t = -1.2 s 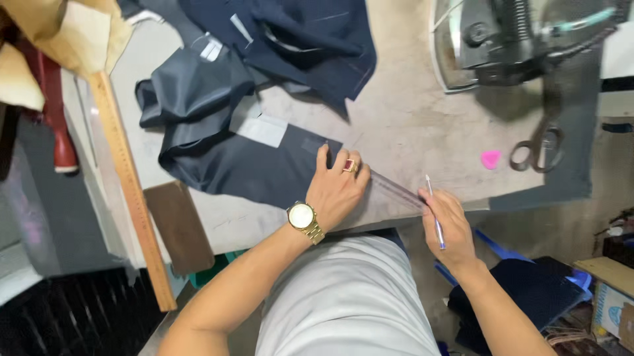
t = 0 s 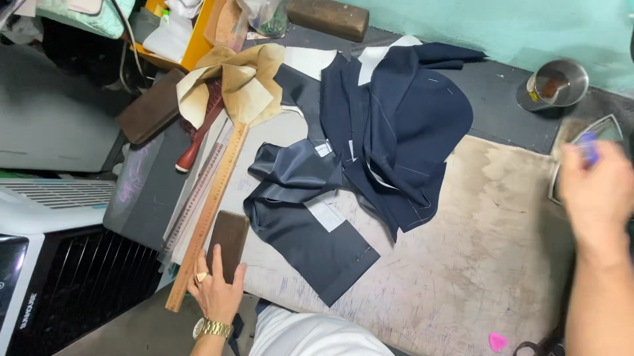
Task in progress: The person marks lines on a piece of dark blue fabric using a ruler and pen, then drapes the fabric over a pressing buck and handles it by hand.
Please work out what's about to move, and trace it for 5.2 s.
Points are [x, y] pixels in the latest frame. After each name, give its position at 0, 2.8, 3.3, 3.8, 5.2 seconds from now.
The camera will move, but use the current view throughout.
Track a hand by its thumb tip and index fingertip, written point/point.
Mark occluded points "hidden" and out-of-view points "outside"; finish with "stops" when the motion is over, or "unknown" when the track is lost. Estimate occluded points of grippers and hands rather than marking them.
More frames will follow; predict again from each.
dark blue lined jacket fabric: [352, 163] [352, 163] [352, 163] [358, 161] [324, 173]
blue and white pen: [588, 148] [515, 152] stops
flat brown wooden block: [228, 245] [165, 199] stops
dark padded pressing buck: hidden outside outside [442, 333] outside
right hand: [574, 145]/[581, 165] outside unknown

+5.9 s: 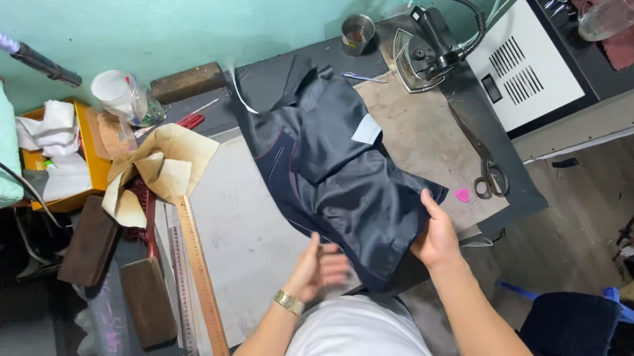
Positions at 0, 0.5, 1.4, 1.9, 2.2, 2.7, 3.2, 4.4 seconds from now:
dark blue lined jacket fabric: [337, 173] [356, 128] [394, 39] [384, 52] [383, 13] [351, 157] [323, 163] [313, 165]
left hand: [316, 232]/[338, 249] [255, 93]/[259, 94] unknown
right hand: [422, 190]/[404, 188] [483, 75]/[451, 80] [581, 7]/outside outside/[602, 20] outside [418, 220]/[422, 241] [383, 217]/[391, 238] [403, 194]/[418, 184]

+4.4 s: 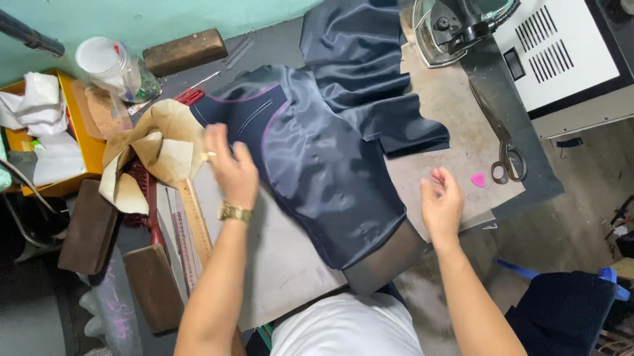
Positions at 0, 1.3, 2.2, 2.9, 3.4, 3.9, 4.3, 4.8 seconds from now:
dark blue lined jacket fabric: [327, 148] [361, 157] [345, 121] [332, 116] [333, 137] [335, 156] [318, 153] [319, 156]
left hand: [238, 144]/[224, 126] [342, 237]/[348, 233] [331, 229]/[335, 221] [325, 223]/[330, 213] [337, 239]/[338, 232] [351, 252]/[350, 234] [312, 248]/[319, 242] [244, 212]/[252, 206]
right hand: [421, 181]/[437, 170] [393, 231]/[393, 235] [316, 166]/[309, 154] [298, 165]/[294, 156] [360, 214]/[358, 205] [409, 209]/[411, 202] [388, 176]/[383, 177] [398, 171]/[390, 173]

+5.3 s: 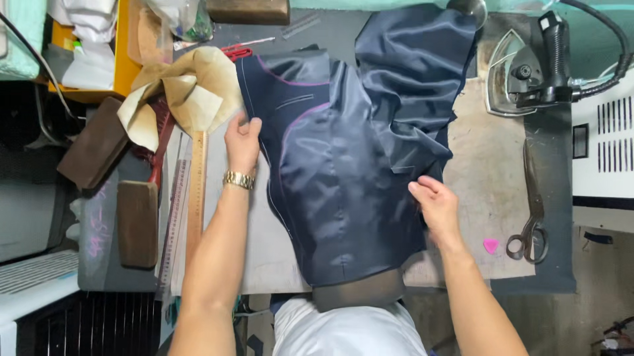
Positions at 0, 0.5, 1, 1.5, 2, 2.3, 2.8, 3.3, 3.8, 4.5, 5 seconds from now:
dark blue lined jacket fabric: [347, 153] [343, 145] [349, 142] [347, 147] [346, 143] [347, 143] [349, 145] [347, 165] [347, 174] [352, 187] [352, 184]
left hand: [259, 117]/[245, 115] [324, 197]/[322, 175] [313, 198]/[308, 177] [255, 83]/[236, 83] [247, 107]/[233, 85] [289, 179]/[286, 160] [294, 218]/[291, 200] [288, 260]/[289, 254] [291, 260]/[292, 253] [313, 185]/[309, 166] [320, 172]/[322, 155]
right hand: [411, 186]/[420, 179] [338, 192]/[337, 182] [315, 192]/[313, 182] [309, 178]/[312, 170] [317, 189]/[320, 181] [320, 191]/[318, 179] [308, 143]/[307, 126] [409, 218]/[407, 215] [409, 231]/[411, 230] [388, 269]/[399, 250] [360, 281]/[383, 268]

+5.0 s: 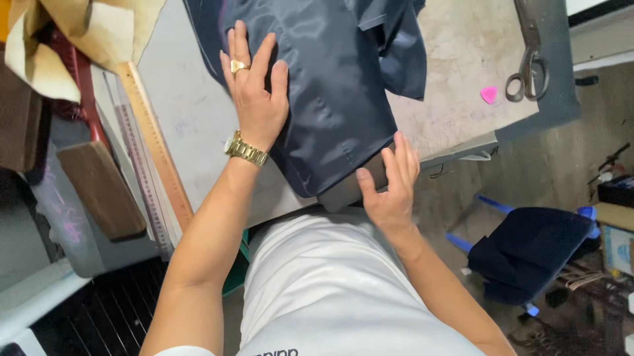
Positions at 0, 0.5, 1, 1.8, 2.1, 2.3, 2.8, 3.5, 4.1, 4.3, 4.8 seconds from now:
dark blue lined jacket fabric: [322, 74] [312, 60] [313, 62] [313, 62] [312, 60] [313, 61] [307, 67] [313, 69] [313, 78] stops
left hand: [279, 64]/[274, 38] [289, 50]/[288, 21] [299, 36]/[307, 13] [265, 164]/[262, 153] [227, 115]/[214, 101] [242, 104]/[237, 96] [274, 142]/[264, 123] [261, 128]/[251, 109] [293, 172]/[290, 170] [306, 114]/[305, 99] [332, 81]/[327, 49]
right hand: [361, 171]/[382, 150] [399, 163]/[418, 147] [419, 141]/[414, 136] [375, 161]/[376, 159] [314, 195]/[313, 188] [300, 184]/[300, 170] [321, 183]/[320, 172] [298, 156]/[292, 147] [369, 177]/[370, 175] [376, 178]/[376, 177] [356, 195]/[361, 183]

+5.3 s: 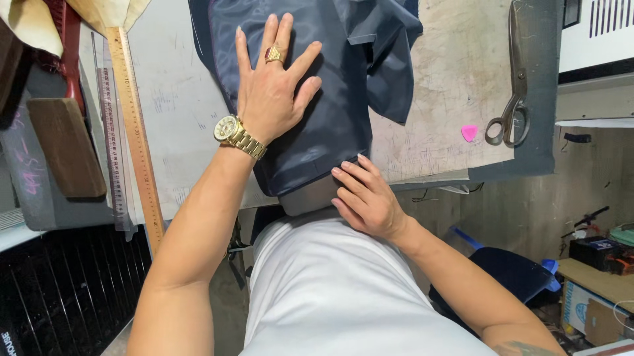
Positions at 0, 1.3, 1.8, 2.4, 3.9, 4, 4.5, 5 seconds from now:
dark blue lined jacket fabric: [307, 79] [297, 36] stops
small thin white strip: hidden hidden hidden hidden [149, 241] [146, 238] outside hidden
left hand: [316, 78]/[319, 46] [163, 204]/[139, 192] outside outside [155, 242]/[158, 241] [147, 236]/[151, 235] outside [11, 183]/[22, 189]
right hand: [334, 198]/[340, 193] [302, 164]/[305, 166] [192, 205]/[188, 197] [183, 217]/[179, 210] [142, 248]/[156, 251] [141, 240]/[154, 243] [110, 227]/[130, 214] [142, 211]/[159, 204]

